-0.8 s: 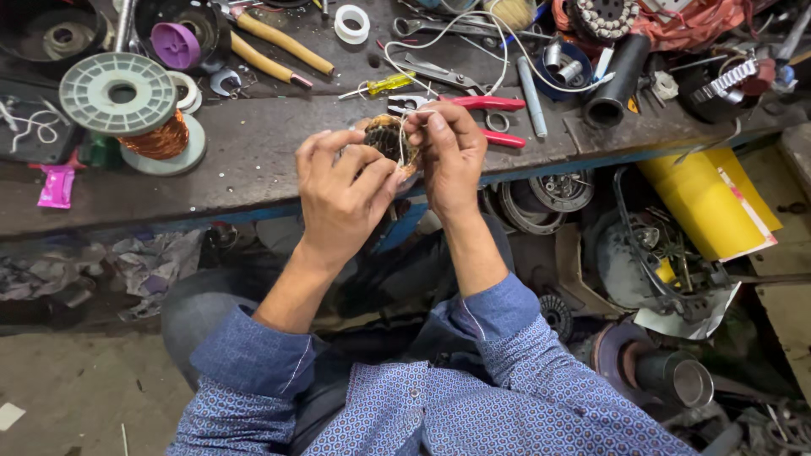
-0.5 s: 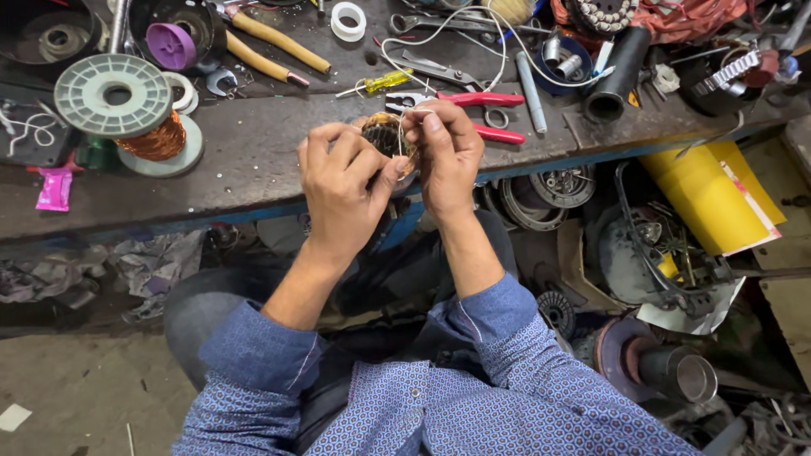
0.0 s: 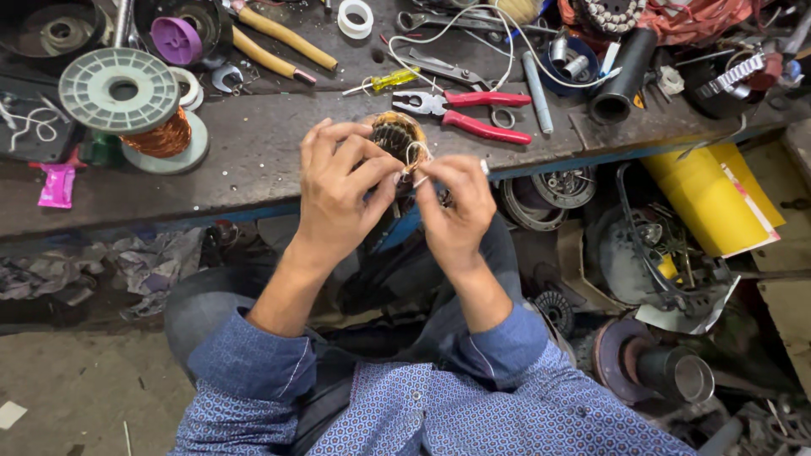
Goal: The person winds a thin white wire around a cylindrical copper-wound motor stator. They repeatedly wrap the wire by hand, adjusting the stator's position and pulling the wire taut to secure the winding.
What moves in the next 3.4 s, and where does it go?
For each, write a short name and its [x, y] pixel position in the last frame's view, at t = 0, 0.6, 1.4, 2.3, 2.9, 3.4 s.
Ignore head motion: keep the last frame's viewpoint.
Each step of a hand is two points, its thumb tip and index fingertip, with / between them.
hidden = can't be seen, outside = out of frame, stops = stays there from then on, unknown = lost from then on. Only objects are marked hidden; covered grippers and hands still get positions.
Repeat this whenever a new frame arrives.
thin white wire: [416, 155] [415, 162] [443, 192] [406, 191] [424, 235] [436, 205]
left hand: [398, 174]/[396, 165] [397, 174]/[400, 165] [405, 171]/[401, 148] [454, 262]/[458, 230] [423, 218]/[422, 212] [417, 193]/[413, 174]
right hand: [421, 174]/[426, 162] [421, 177]/[427, 172] [499, 215]/[473, 226] [429, 282]/[426, 294] [448, 243]/[449, 250] [468, 195]/[469, 190]

